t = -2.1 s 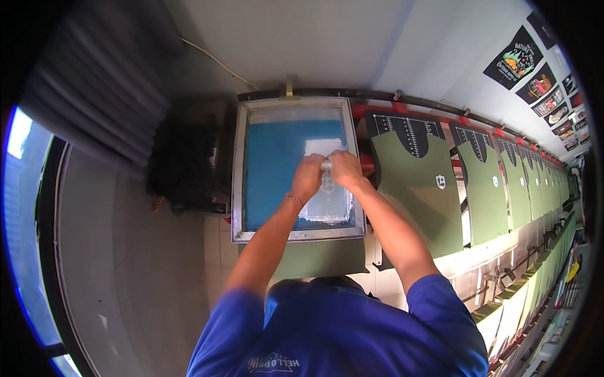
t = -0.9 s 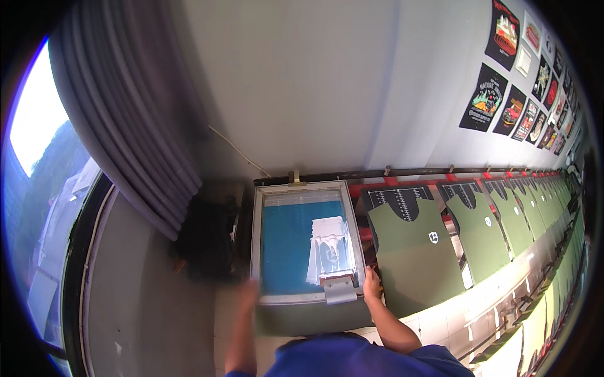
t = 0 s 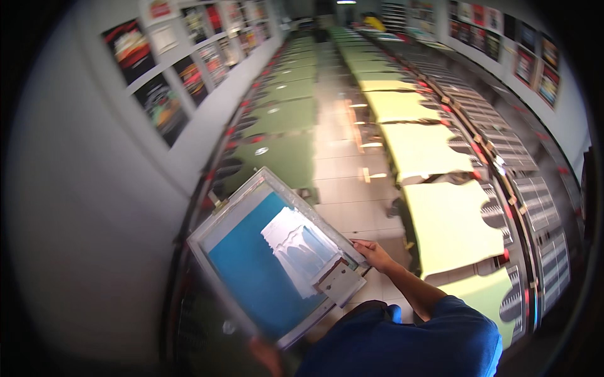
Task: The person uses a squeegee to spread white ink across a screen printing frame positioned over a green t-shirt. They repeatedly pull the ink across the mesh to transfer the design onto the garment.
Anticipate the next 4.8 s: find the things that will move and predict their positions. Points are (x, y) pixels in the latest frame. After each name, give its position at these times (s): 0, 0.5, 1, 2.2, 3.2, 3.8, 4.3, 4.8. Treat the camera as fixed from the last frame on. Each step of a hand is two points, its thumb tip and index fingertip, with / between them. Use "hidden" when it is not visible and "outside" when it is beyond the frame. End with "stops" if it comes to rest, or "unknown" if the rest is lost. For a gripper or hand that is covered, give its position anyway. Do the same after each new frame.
aluminum screen printing frame with blue mesh: (276, 255) (450, 239) (488, 315) (485, 316) (488, 316) (484, 315) (484, 315) (491, 316)
metal-handled squeegee: (340, 281) (340, 281) (340, 281) (340, 281) (340, 281) (455, 349) (491, 336) (452, 352)
left hand: (258, 338)/(256, 336) (377, 251)/(372, 253) (452, 279)/(446, 275) (454, 270)/(447, 275) (448, 330)/(445, 333) (437, 351)/(430, 356) (437, 353)/(429, 359) (449, 350)/(461, 346)
right hand: (354, 245)/(346, 243) (472, 310)/(471, 305) outside outside/(455, 376) (454, 375)/(454, 375) (456, 359)/(462, 354) (485, 344)/(487, 342) (450, 361)/(457, 355)

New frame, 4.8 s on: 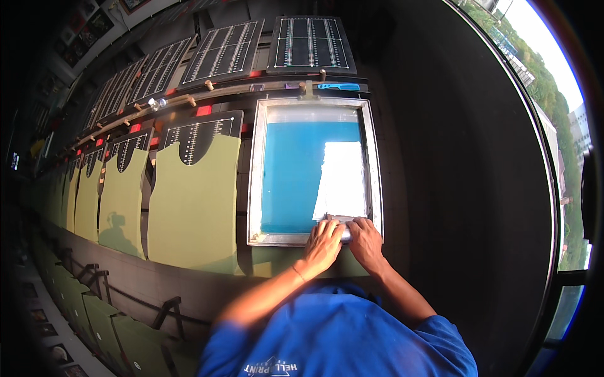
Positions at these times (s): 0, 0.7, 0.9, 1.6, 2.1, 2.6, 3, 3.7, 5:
aluminum screen printing frame with blue mesh: (314, 170) (314, 170) (314, 170) (314, 170) (314, 170) (314, 170) (313, 167) (320, 167) (192, 169)
metal-handled squeegee: (343, 228) (344, 233) (343, 210) (345, 236) (347, 171) (348, 230) (330, 219) stops
left hand: (338, 240)/(339, 224) (336, 243)/(343, 230) (334, 220)/(342, 208) (337, 245)/(344, 233) (340, 178)/(345, 169) (343, 250)/(343, 233) (244, 215)/(240, 210) (251, 207)/(256, 210) (157, 206)/(160, 203)
right hand: (355, 233)/(351, 223) (355, 237)/(349, 227) (353, 214)/(348, 207) (354, 242)/(349, 233) (355, 172)/(351, 169) (355, 244)/(351, 228) (381, 212)/(374, 208) (385, 220)/(379, 222) (259, 207)/(255, 219)

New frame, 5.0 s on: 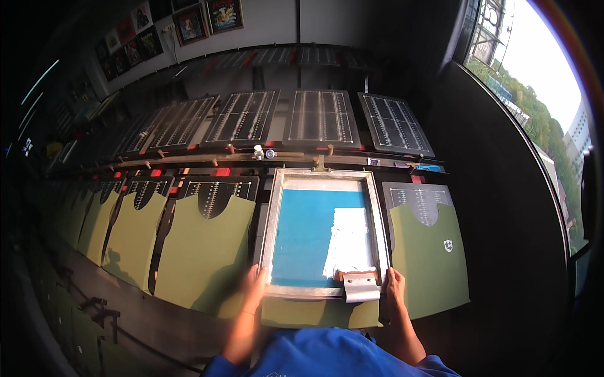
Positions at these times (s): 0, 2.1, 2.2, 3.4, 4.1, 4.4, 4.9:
metal-handled squeegee: (361, 285) (350, 225) (349, 231) (352, 264) (351, 243) (349, 293) (353, 233)
left hand: (264, 267)/(257, 264) (344, 297)/(349, 305) (344, 297)/(348, 306) (346, 270)/(351, 261) (346, 249)/(350, 241) (343, 301)/(349, 289) (345, 239)/(351, 231)
right hand: (390, 266)/(385, 277) (358, 229)/(358, 225) (357, 238)/(355, 233) (359, 266)/(355, 261) (359, 247)/(356, 241) (358, 295)/(353, 287) (359, 237)/(355, 233)

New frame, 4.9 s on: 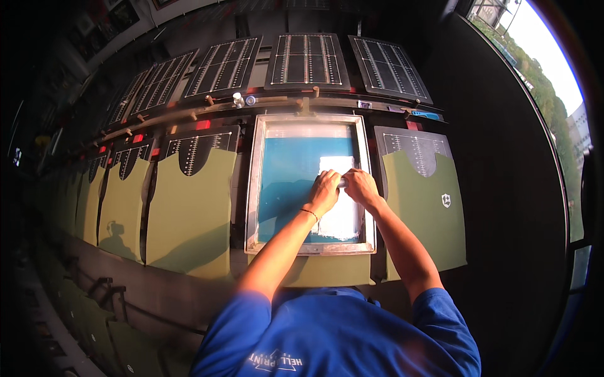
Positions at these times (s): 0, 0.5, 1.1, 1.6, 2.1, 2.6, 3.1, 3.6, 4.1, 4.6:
aluminum screen printing frame with blue mesh: (311, 183) (311, 183) (309, 183) (309, 184) (212, 188) (192, 184) (195, 183) (204, 186) stops
metal-handled squeegee: (342, 181) (345, 235) (245, 237) stops
left hand: (333, 188)/(339, 180) (340, 254)/(342, 240) (248, 228)/(243, 223) (246, 218)/(243, 219) (167, 223)/(170, 224) (154, 217)/(160, 216) (155, 216)/(163, 216) (158, 222)/(165, 222) (157, 219)/(162, 222) (164, 249)/(170, 251)
right hand: (349, 186)/(344, 182) (349, 249)/(345, 233) (374, 225)/(370, 224) (377, 230)/(372, 229) (284, 232)/(286, 229) (255, 220)/(254, 228) (256, 222)/(255, 226) (258, 229)/(263, 227) (252, 225)/(256, 222) (246, 228)/(250, 225)

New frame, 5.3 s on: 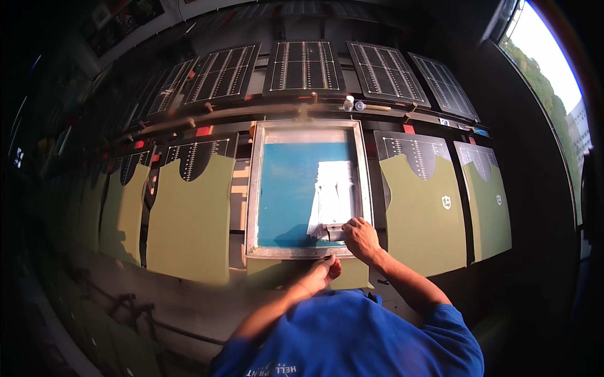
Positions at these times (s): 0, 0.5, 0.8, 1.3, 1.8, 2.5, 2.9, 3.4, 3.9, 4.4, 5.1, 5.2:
aluminum screen printing frame with blue mesh: (309, 188) (308, 187) (309, 188) (309, 188) (309, 188) (309, 188) (309, 188) (309, 188) (312, 187) (308, 188) (201, 193) (192, 192)
metal-handled squeegee: (339, 232) (337, 176) (338, 234) (337, 187) (339, 235) (337, 253) (336, 184) (346, 239) (253, 243) stops
left hand: (333, 256)/(336, 263) (335, 256)/(339, 264) (336, 259)/(334, 270) (332, 194)/(334, 190) (332, 238)/(337, 229) (330, 261)/(335, 249) (329, 190)/(333, 184) (339, 257)/(341, 246) (256, 236)/(250, 228) (249, 227)/(251, 225) (156, 232)/(162, 237) (148, 227)/(153, 232)
right hand: (349, 238)/(347, 229) (346, 183)/(344, 178) (346, 238)/(343, 229) (346, 195)/(342, 188) (347, 233)/(342, 226) (346, 255)/(341, 247) (344, 189)/(341, 185) (350, 252)/(346, 238) (379, 229)/(373, 225) (378, 228)/(371, 229) (274, 234)/(276, 230) (262, 230)/(265, 227)

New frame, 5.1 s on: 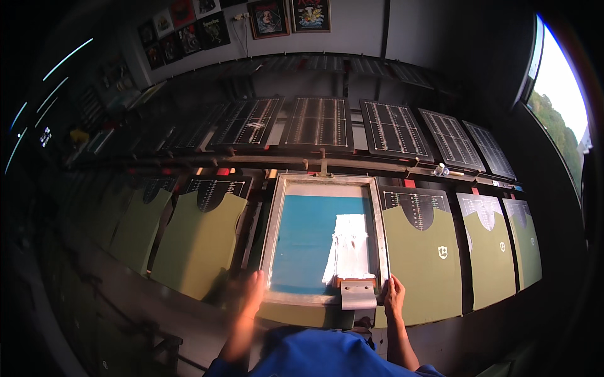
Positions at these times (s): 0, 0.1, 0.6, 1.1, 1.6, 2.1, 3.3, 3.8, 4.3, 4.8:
aluminum screen printing frame with blue mesh: (326, 238) (315, 236) (307, 230) (308, 234) (309, 235) (305, 232) stops
metal-handled squeegee: (357, 292) (357, 292) (357, 292) (357, 292) (357, 292) (357, 292) (335, 263) (335, 249) (332, 270) (331, 282)
left hand: (261, 273)/(262, 279) (252, 266)/(250, 272) (244, 257)/(247, 263) (240, 260)/(244, 262) (247, 265)/(245, 265) (239, 279)/(241, 277) (325, 297)/(328, 304) (324, 296)/(328, 305) (319, 274)/(324, 266) (317, 280)/(325, 272)
right hand: (392, 278)/(388, 275) (382, 275)/(379, 273) (374, 271)/(372, 268) (369, 275)/(368, 274) (366, 275)/(364, 274) (360, 277)/(358, 274) (337, 264)/(337, 261) (337, 252)/(335, 247) (333, 271)/(332, 265) (333, 283)/(331, 273)

